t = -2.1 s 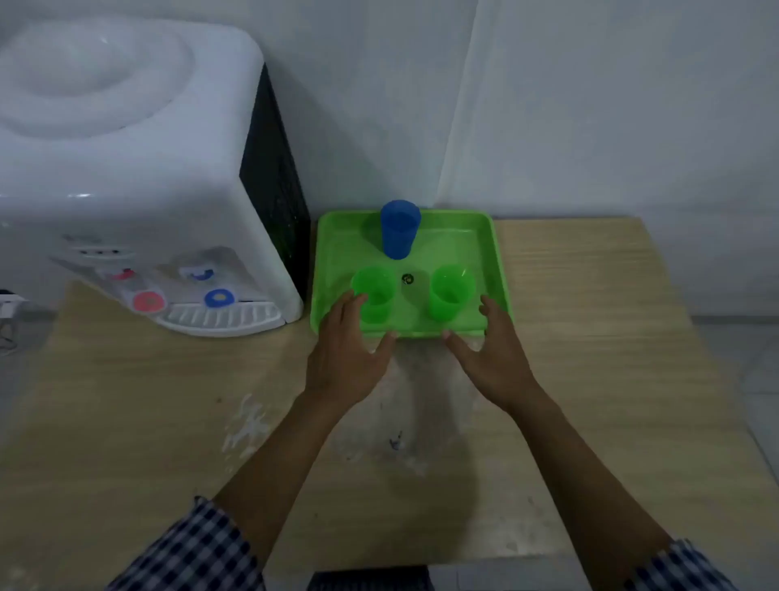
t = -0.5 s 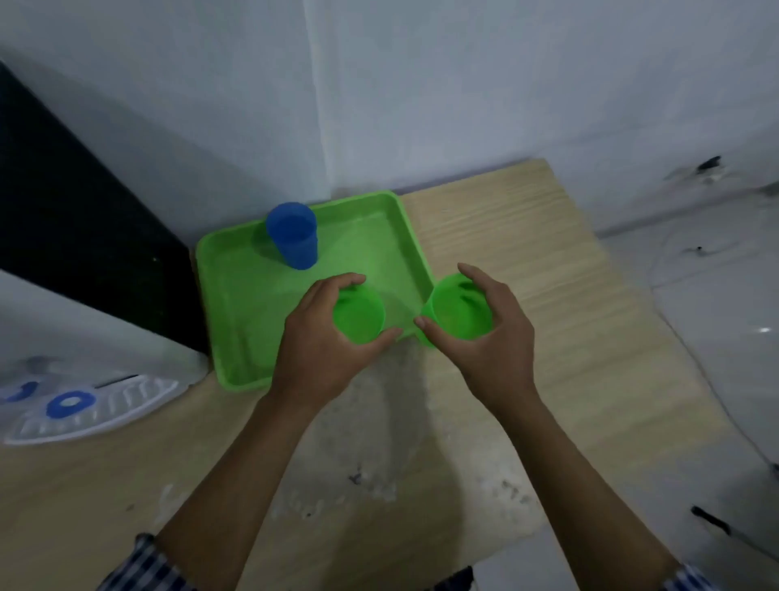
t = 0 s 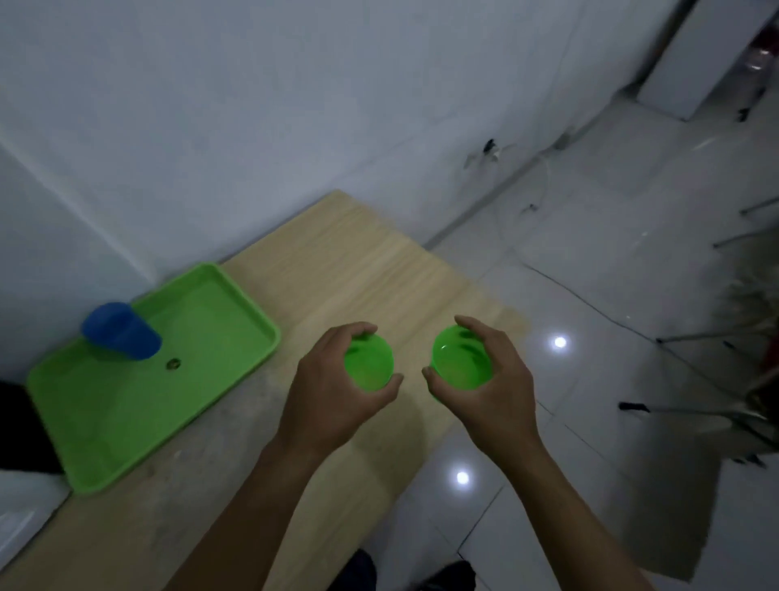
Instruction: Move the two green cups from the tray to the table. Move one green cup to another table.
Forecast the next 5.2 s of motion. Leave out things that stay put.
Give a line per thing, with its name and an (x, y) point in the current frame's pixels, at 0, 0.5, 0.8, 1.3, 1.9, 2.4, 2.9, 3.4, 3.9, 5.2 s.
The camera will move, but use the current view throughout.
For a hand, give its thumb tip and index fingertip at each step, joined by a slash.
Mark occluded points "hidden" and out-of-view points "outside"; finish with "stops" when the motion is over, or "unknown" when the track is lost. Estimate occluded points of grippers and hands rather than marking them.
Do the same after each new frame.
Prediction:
green plastic cup: (369, 362) (623, 391) (753, 413) outside outside outside outside outside outside outside
green plastic cup: (461, 358) (732, 448) outside outside outside outside outside outside outside outside
left hand: (401, 381)/(375, 331) (652, 427)/(638, 363) outside/(776, 388) outside outside outside outside outside outside outside
right hand: (425, 376)/(454, 321) (696, 444)/(755, 403) outside outside outside outside outside outside outside outside

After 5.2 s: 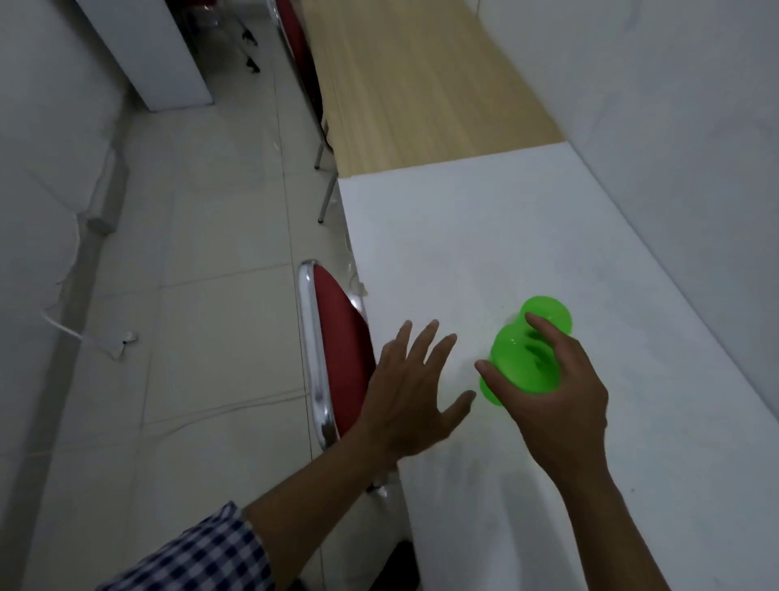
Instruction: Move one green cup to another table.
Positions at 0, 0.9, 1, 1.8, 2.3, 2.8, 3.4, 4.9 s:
green plastic cup: (522, 362) (74, 272) (63, 264) (150, 124) (207, 62) outside outside (376, 6)
left hand: (472, 392)/(450, 335) (51, 320)/(37, 272) (36, 311)/(20, 265) (121, 156)/(105, 133) (173, 85)/(164, 71) (215, 13)/(213, 3) (324, 9)/(322, 9) (357, 47)/(348, 34)
right hand: (478, 370)/(524, 318) (13, 290)/(69, 226) (3, 281)/(55, 219) (111, 126)/(145, 94) (173, 56)/(206, 39) outside outside outside

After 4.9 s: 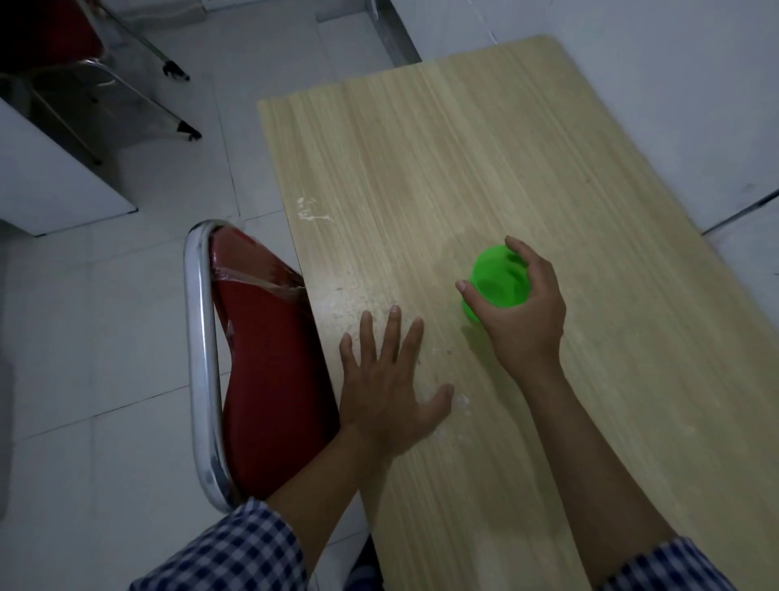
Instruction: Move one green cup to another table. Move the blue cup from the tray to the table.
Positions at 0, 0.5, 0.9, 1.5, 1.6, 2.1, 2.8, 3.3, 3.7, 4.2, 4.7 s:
left hand: (449, 385)/(414, 321) (448, 385)/(414, 321) (446, 416)/(417, 349) outside outside outside unknown
right hand: (463, 283)/(508, 241) (459, 285)/(506, 239) (484, 376)/(543, 328) outside outside outside outside unknown

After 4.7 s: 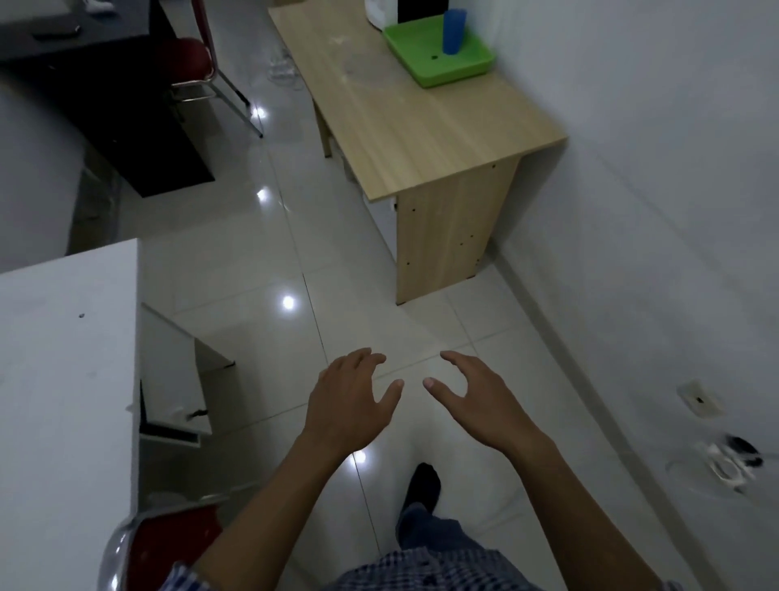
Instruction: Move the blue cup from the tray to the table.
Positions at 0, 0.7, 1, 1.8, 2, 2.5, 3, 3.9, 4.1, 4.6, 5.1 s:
blue plastic cup: (453, 30) (453, 30) (453, 30) (453, 30) (453, 30) (453, 30) (453, 30) (455, 28) (455, 27) (431, 25) (406, 69)
left hand: (399, 380)/(381, 353) (336, 216)/(326, 207) (307, 163)/(303, 154) (331, 85)/(329, 85) (343, 76)/(342, 76) (362, 74)/(365, 70) (387, 66)/(385, 57) (389, 72)/(387, 58) (390, 71)/(387, 58) (390, 70)/(388, 60) (374, 106)/(386, 98)
right hand: (428, 377)/(441, 349) (366, 214)/(381, 207) (337, 159)/(354, 158) (352, 86)/(366, 90) (362, 74)/(375, 77) (383, 52)/(395, 52) (403, 39)/(416, 37) (440, 17)/(465, 13) (440, 15)/(464, 13) (414, 10)/(441, 6) (391, 47)/(420, 46)

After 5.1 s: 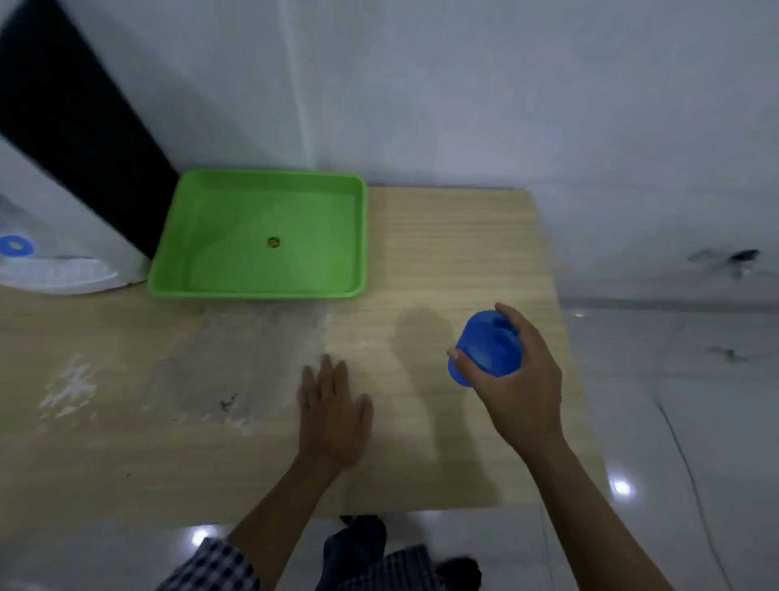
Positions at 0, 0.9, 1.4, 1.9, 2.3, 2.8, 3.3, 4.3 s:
blue plastic cup: (487, 346) outside outside outside outside outside outside outside
left hand: (365, 398)/(338, 365) outside outside outside outside outside outside outside
right hand: (450, 356)/(494, 308) outside outside outside outside outside outside outside

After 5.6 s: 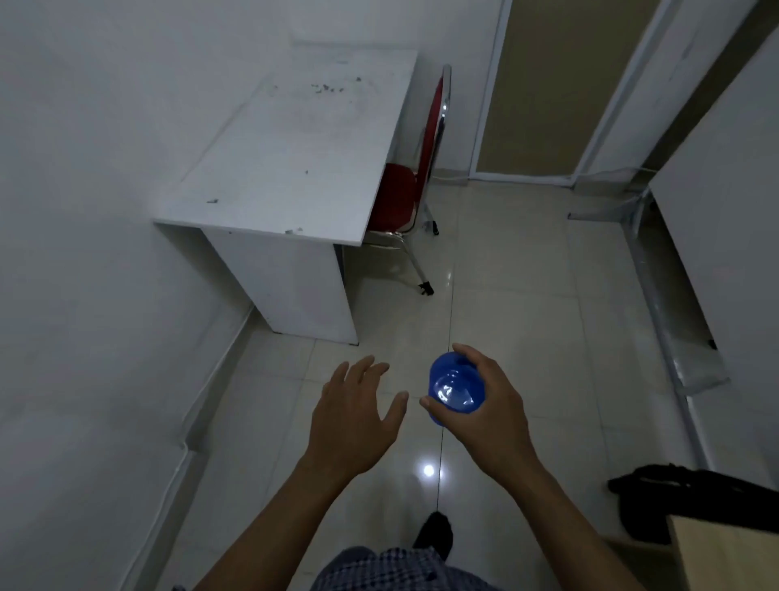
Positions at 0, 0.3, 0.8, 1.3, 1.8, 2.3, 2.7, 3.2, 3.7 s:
blue plastic cup: (455, 385) (467, 303) (442, 199) (425, 130) (402, 77) (375, 68) (364, 73) (339, 83) (329, 88)
left hand: (403, 394)/(383, 361) (423, 311)/(404, 290) (411, 213)/(397, 204) (397, 156)/(381, 152) (380, 118)/(362, 121) (356, 106)/(338, 109) (350, 123)/(327, 127) stops
right hand: (425, 406)/(455, 347) (439, 319)/(464, 273) (421, 212)/(441, 182) (410, 142)/(421, 116) (393, 88)/(394, 67) (368, 77)/(366, 61) (363, 82)/(354, 68) (338, 93)/(328, 77) (328, 97)/(318, 81)

